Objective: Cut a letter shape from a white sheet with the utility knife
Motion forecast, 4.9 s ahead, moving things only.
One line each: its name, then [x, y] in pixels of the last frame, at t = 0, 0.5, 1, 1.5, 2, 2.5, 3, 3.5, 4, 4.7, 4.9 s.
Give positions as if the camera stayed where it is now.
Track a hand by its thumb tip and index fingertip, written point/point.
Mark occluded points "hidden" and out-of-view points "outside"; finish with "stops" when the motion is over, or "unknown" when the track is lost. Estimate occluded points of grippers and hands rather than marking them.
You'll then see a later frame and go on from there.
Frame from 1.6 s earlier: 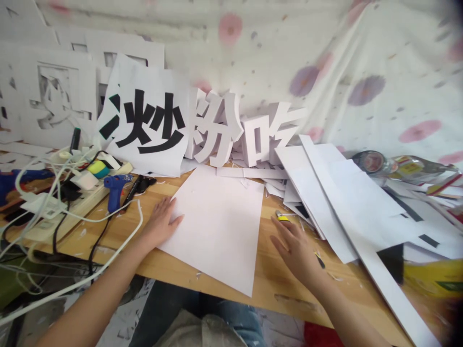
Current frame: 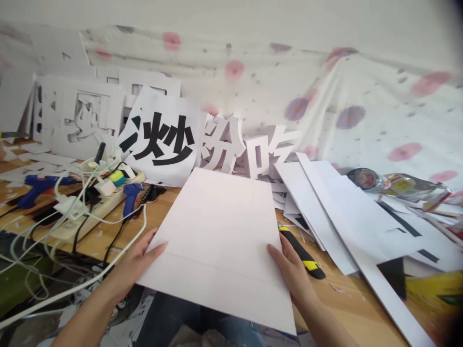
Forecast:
white foam board sheet: [223, 241] [253, 177] [243, 177] [240, 178] [243, 181] [241, 183] [234, 186] [231, 187] [225, 191] [244, 185] [238, 188]
yellow and black utility knife: [302, 254] [302, 254] [302, 254] [302, 254] [302, 254] [302, 254] [302, 254] [302, 254] [302, 254] [301, 239] [300, 224]
left hand: [168, 241]/[168, 227] [176, 188]/[191, 185] [204, 187]/[204, 187] [202, 188]/[203, 188] [202, 188]/[206, 188] [200, 187]/[205, 185] [196, 186]/[214, 183] [204, 182]/[220, 179] [192, 172]/[193, 169] [207, 184]/[203, 179] [204, 183]/[200, 179]
right hand: [269, 241]/[269, 229] [287, 200]/[291, 195] [272, 198]/[274, 195] [268, 200]/[270, 198] [268, 202]/[271, 200] [264, 203]/[267, 201] [260, 206]/[258, 206] [256, 210]/[252, 209] [251, 229]/[252, 241] [303, 243]/[300, 246] [294, 227]/[295, 232]

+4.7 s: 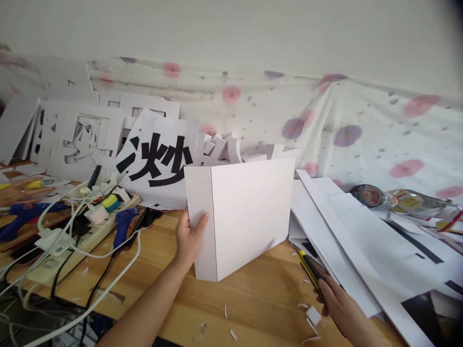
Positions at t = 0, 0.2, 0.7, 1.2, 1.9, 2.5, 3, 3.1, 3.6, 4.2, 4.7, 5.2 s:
white foam board sheet: [246, 214] [239, 217] [249, 211] [253, 209] [259, 207] [256, 210] [259, 208] [258, 207] [257, 210] [254, 209] [250, 208] [248, 208]
yellow and black utility knife: [313, 274] [311, 260] [275, 227] [220, 210] [214, 217] [218, 232] [222, 247] [222, 251] [222, 267] [219, 280] [220, 286] [219, 294]
right hand: [316, 279]/[312, 281] [305, 262]/[306, 267] [273, 227]/[269, 230] [221, 225]/[234, 191] [216, 227]/[233, 192] [220, 241]/[234, 210] [222, 255]/[235, 225] [222, 258]/[234, 228] [222, 272]/[232, 240] [222, 289]/[228, 254] [225, 303]/[228, 263] [230, 311]/[228, 271]

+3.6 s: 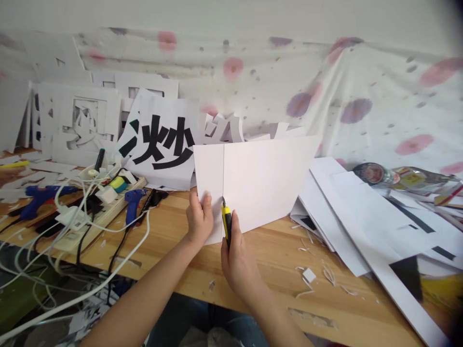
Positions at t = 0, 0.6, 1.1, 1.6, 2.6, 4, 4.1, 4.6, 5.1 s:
white foam board sheet: [259, 183] [255, 183] [251, 183] [249, 184] [238, 190] [262, 185] [264, 183] [238, 244] [224, 244]
yellow and black utility knife: [227, 225] [224, 240] [224, 247] [224, 253] [279, 243] [302, 246] stops
narrow white foam board strip: hidden hidden hidden hidden [199, 202] [195, 235] [196, 233] [200, 233] [221, 240]
left hand: [208, 196]/[205, 194] [207, 193]/[204, 189] [206, 189]/[204, 189] [206, 188]/[203, 187] [206, 189]/[195, 185] [198, 206]/[188, 204] [199, 206]/[189, 202] [198, 198]/[192, 198] [221, 204]/[214, 203]
right hand: [226, 239]/[235, 211] [226, 254]/[231, 226] [230, 265]/[231, 234] [234, 272]/[231, 241] [285, 252]/[282, 233] [275, 216]/[280, 210] [280, 216]/[285, 209] [267, 230]/[263, 223] [253, 238]/[249, 224]

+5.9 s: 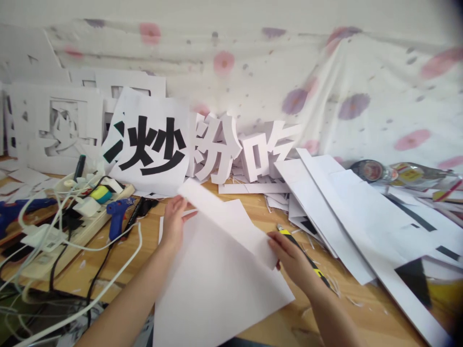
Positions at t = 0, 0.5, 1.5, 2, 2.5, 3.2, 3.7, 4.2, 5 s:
white foam board sheet: [217, 280] [217, 280] [217, 280] [217, 280] [214, 262] [219, 267] [220, 265] [223, 270] [222, 273]
yellow and black utility knife: [305, 257] [305, 257] [292, 240] [269, 243] [253, 241] [278, 232] [279, 225] [283, 229] [275, 234]
narrow white foam board strip: [228, 222] [308, 191] [310, 182] stops
left hand: [187, 200]/[183, 197] [184, 205]/[178, 200] [204, 233]/[200, 212] [208, 229]/[203, 209] [197, 214]/[197, 203] [203, 230]/[193, 213] [204, 228]/[189, 212] [204, 230]/[191, 218] [202, 235]/[192, 220]
right hand: [267, 239]/[264, 243] [314, 216]/[319, 213] [292, 244]/[294, 241] [275, 235]/[270, 232] [258, 243]/[255, 226] [279, 224]/[280, 214] [278, 227]/[280, 212] [284, 236]/[279, 218] [279, 244]/[272, 219]

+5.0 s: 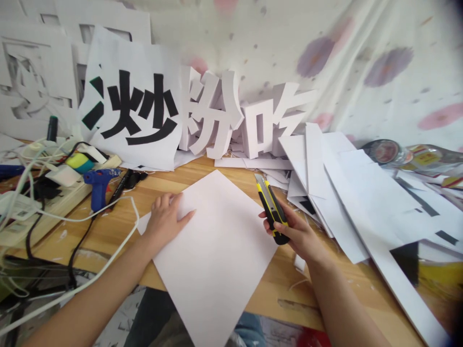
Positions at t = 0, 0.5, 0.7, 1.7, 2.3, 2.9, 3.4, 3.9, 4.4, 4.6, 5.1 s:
white foam board sheet: [211, 248] [199, 240] stops
yellow and black utility knife: [272, 210] [260, 237] [252, 242] [243, 243] [242, 241] [241, 241] [242, 241] [244, 243] [246, 243] [247, 244] [249, 246]
left hand: [192, 211]/[183, 195] [198, 199]/[198, 180] [212, 204]/[211, 188] unknown
right hand: [275, 222]/[270, 196] [267, 243]/[257, 224] [263, 249]/[249, 229] [258, 255]/[244, 236] [264, 255]/[241, 232] [261, 254]/[241, 232] [264, 255]/[242, 232] [266, 254]/[243, 234] [269, 255]/[246, 235] [270, 256]/[247, 236] [275, 259]/[250, 238]

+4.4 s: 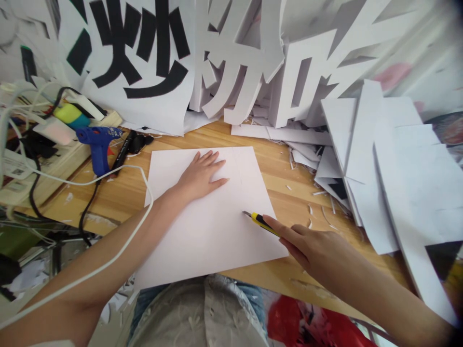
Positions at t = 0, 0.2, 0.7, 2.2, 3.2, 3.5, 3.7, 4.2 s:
yellow and black utility knife: [265, 224] [265, 225] [267, 227] [277, 234] [283, 240] [287, 243] [290, 245] [294, 247]
right hand: [290, 238]/[267, 215] [291, 239]/[267, 217] [296, 243]/[270, 219] [303, 251]/[278, 225] [311, 259]/[286, 232] [317, 261]/[289, 235] [321, 262]/[291, 236] [321, 265]/[297, 239]

